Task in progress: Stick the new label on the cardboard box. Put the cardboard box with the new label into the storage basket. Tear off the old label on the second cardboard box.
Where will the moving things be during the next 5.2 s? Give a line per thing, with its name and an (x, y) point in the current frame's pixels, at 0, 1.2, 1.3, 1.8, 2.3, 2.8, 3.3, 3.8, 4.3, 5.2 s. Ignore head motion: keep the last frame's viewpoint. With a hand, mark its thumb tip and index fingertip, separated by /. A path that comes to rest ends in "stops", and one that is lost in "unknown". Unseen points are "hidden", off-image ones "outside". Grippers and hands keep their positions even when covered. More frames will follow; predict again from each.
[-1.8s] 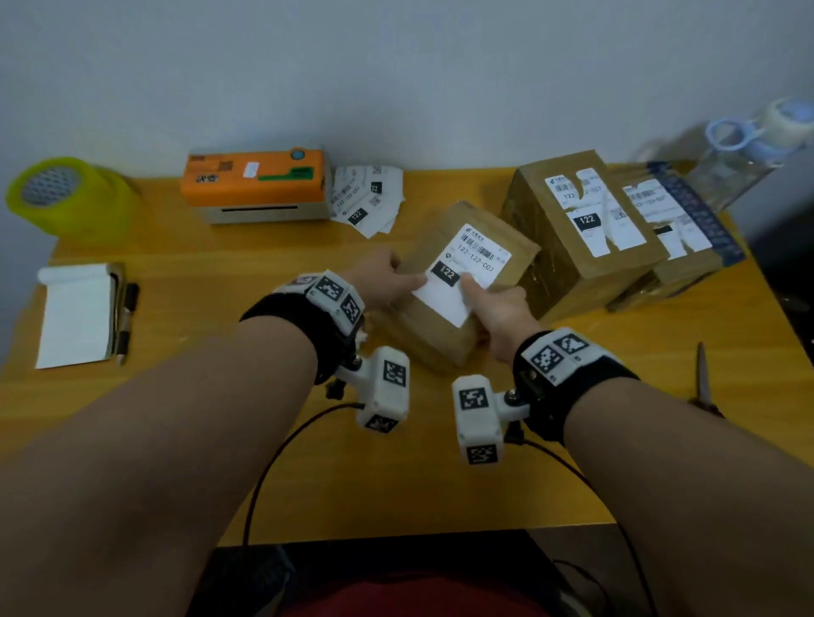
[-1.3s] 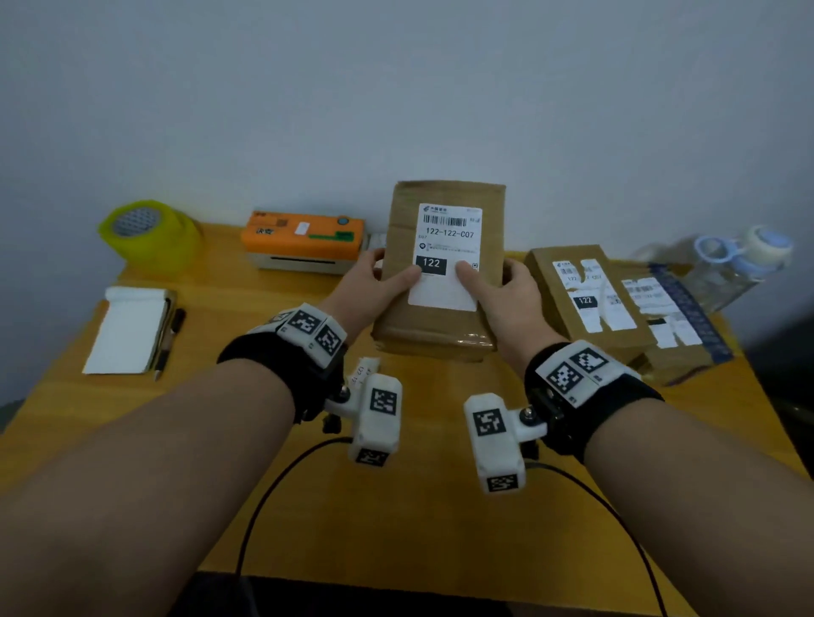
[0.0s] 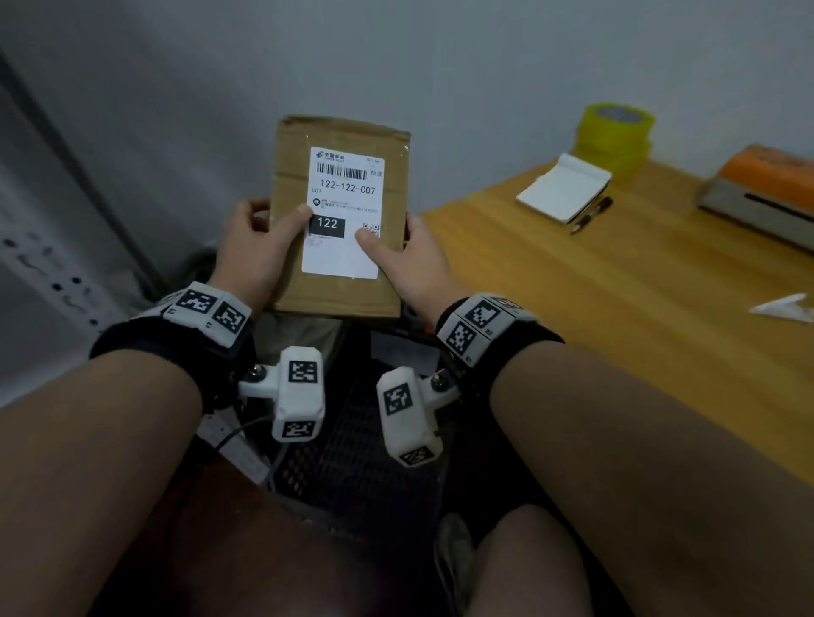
small cardboard box with intact label: (341, 216) (373, 399) (372, 398) (369, 408) (366, 416) (366, 416) hidden hidden hidden hidden
left hand: (311, 203)/(281, 202) (331, 383)/(329, 375) (334, 382)/(331, 372) (335, 380)/(334, 371) (336, 354)/(331, 344) (469, 219)/(466, 204) outside outside outside outside
right hand: (359, 234)/(376, 220) (378, 400)/(398, 402) (377, 402)/(395, 403) (383, 405)/(385, 400) (375, 375)/(380, 389) (490, 292)/(486, 304) outside outside outside outside

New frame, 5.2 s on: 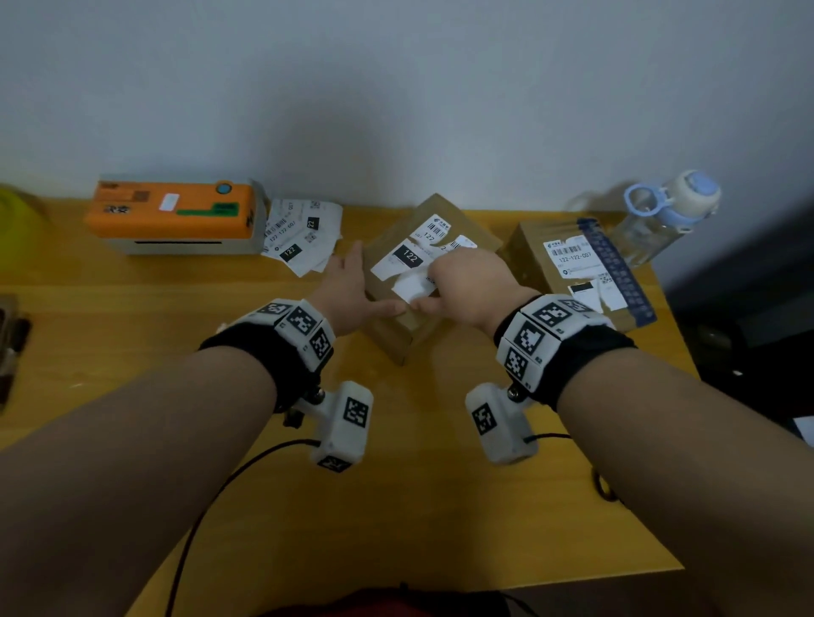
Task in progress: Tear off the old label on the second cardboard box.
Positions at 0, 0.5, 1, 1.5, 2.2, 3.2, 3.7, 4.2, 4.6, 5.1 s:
large brown cardboard box: (426, 272) (434, 283) (438, 287) stops
large torn white label piece: (418, 282) (418, 282) (418, 282) (418, 282) (418, 282) (404, 304) (432, 292) (408, 292) (414, 290) (431, 278)
left hand: (404, 305)/(355, 238) (400, 303)/(357, 243) (394, 300)/(363, 238) (396, 300)/(371, 241) (395, 299)/(370, 240) (396, 299)/(371, 236) (396, 298)/(369, 236) (396, 299)/(366, 236) (394, 300)/(365, 237) (395, 299)/(379, 240)
right hand: (412, 295)/(443, 286) (412, 304)/(453, 297) (406, 295)/(443, 288) (413, 300)/(416, 290) (406, 300)/(418, 312) (408, 302)/(417, 285) (411, 291)/(416, 291) (415, 281)/(421, 287) (427, 274)/(431, 280) (447, 262)/(449, 269)

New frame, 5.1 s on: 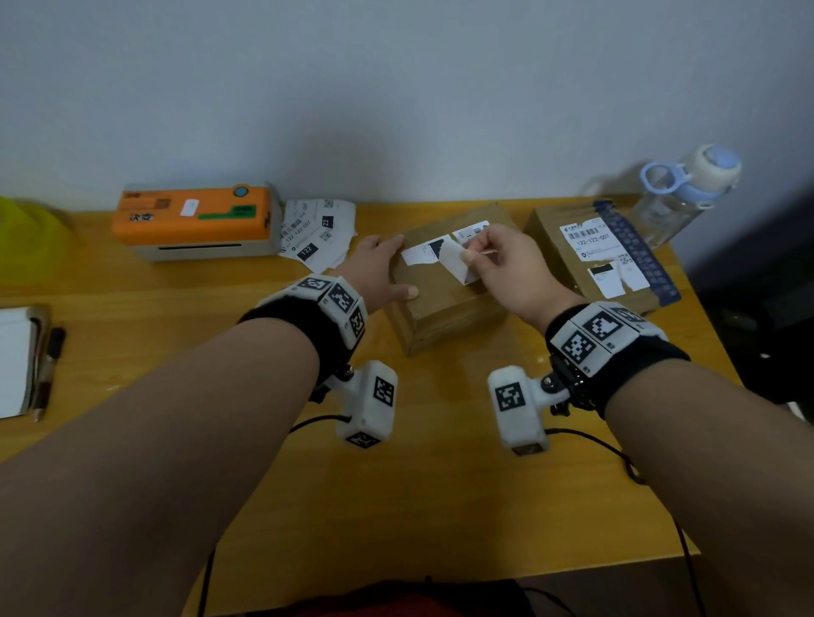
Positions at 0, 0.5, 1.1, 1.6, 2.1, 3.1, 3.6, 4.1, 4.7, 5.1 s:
large brown cardboard box: (458, 276) (459, 275) (459, 278) (460, 276) (463, 278) (455, 272) (455, 272) (457, 280) (455, 305) (455, 306)
large torn white label piece: (455, 260) (483, 255) (505, 257) (536, 238) (616, 163) (294, 367) (298, 366) hidden hidden hidden
left hand: (415, 289)/(396, 232) (416, 289)/(396, 232) (417, 289)/(397, 231) (417, 289)/(397, 232) (420, 288)/(401, 232) (288, 367)/(285, 382) (280, 349)/(278, 361) (413, 287)/(382, 245) (415, 304)/(396, 243) (405, 283)/(397, 243)
right hand: (466, 249)/(468, 256) (495, 246)/(498, 250) (532, 254)/(532, 262) (573, 230)/(569, 237) (619, 180)/(616, 182) (338, 361)/(328, 347) (344, 316)/(331, 316) (445, 278)/(460, 240) (423, 278)/(405, 258) (427, 281)/(409, 257)

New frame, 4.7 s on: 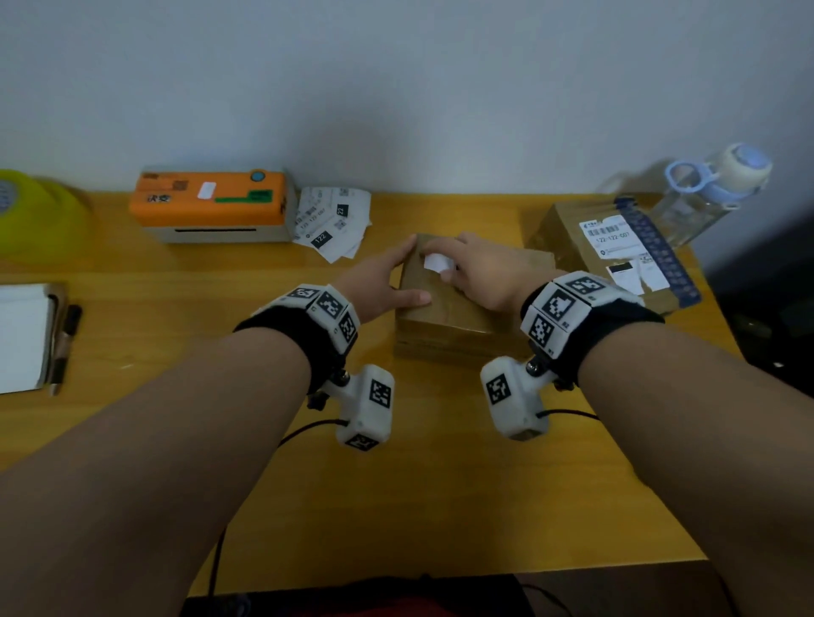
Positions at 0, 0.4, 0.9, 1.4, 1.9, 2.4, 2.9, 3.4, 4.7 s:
torn label strip with black 122 mark: (439, 262) (439, 262) (439, 262) (439, 262) (439, 262) (439, 262) (439, 262) (428, 259) (470, 273)
left hand: (430, 295)/(413, 233) (421, 273)/(413, 233) (423, 274)/(413, 235) stops
right hand: (440, 269)/(422, 248) (443, 272)/(426, 247) (440, 265)/(421, 244) (443, 258)/(430, 243) (438, 255)/(422, 247) (433, 250)/(433, 254) (437, 258)/(426, 249) (426, 247)/(424, 240) (467, 265)/(463, 267)

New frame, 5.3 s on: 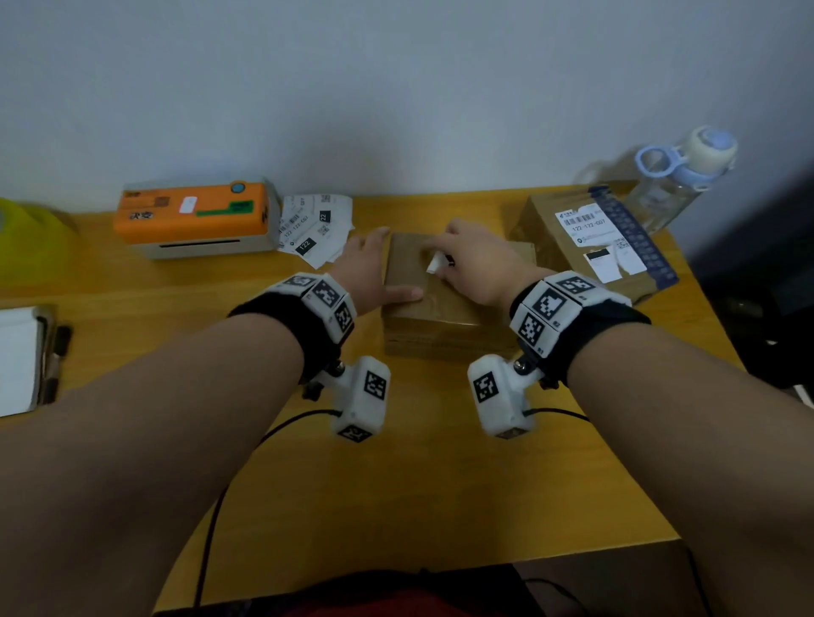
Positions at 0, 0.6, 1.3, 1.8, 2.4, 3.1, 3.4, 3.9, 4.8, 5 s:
large brown cardboard box: (458, 295) (434, 309) (435, 305) (434, 304) (441, 295) (446, 285) stops
torn label strip with black 122 mark: (440, 263) (443, 292) (452, 293) (463, 296) (507, 278) (514, 225) (390, 252) (296, 350) hidden hidden
left hand: (422, 292)/(384, 225) (409, 285)/(402, 233) (411, 281)/(401, 231) (410, 281)/(398, 232) (410, 275)/(394, 230) (420, 270)/(389, 240) (356, 246)/(359, 261) (292, 338)/(283, 343) (323, 282)/(305, 295) (383, 240)/(371, 214)
right hand: (436, 266)/(421, 240) (426, 260)/(426, 264) (449, 277)/(448, 275) (477, 288)/(483, 296) (527, 258)/(522, 275) (513, 214)/(514, 221) (397, 270)/(393, 246) (300, 350)/(295, 339) (363, 266)/(345, 262) (448, 237)/(448, 228)

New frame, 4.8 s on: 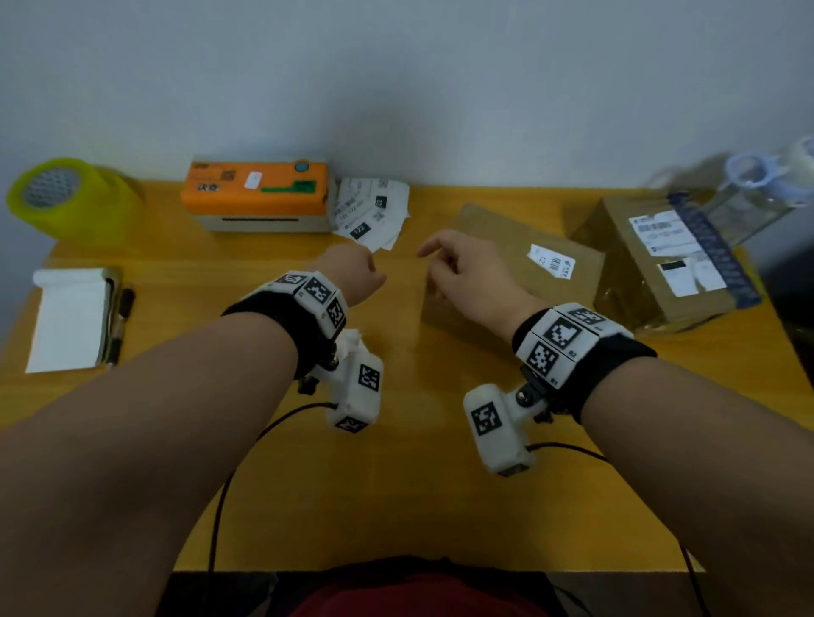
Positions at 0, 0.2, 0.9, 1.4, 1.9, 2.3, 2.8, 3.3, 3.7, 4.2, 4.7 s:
large brown cardboard box: (511, 276) (511, 276) (482, 304) (475, 317) stops
small torn label corner with barcode: (552, 261) (552, 261) (552, 261) (552, 261) (552, 261) (552, 261) (552, 261) (493, 270) stops
left hand: (384, 270)/(364, 281) (453, 232)/(440, 204) (469, 305)/(480, 230) (466, 289)/(483, 236) (468, 287)/(479, 239) (474, 282)/(481, 239) stops
right hand: (433, 258)/(415, 251) (522, 235)/(521, 225) (521, 252)/(516, 241) (507, 252)/(492, 249) (507, 254)/(498, 245) (502, 252)/(497, 247) (513, 261)/(496, 238) (492, 246)/(496, 250) (499, 248)/(502, 253) (502, 249)/(498, 252) (512, 269)/(506, 273)

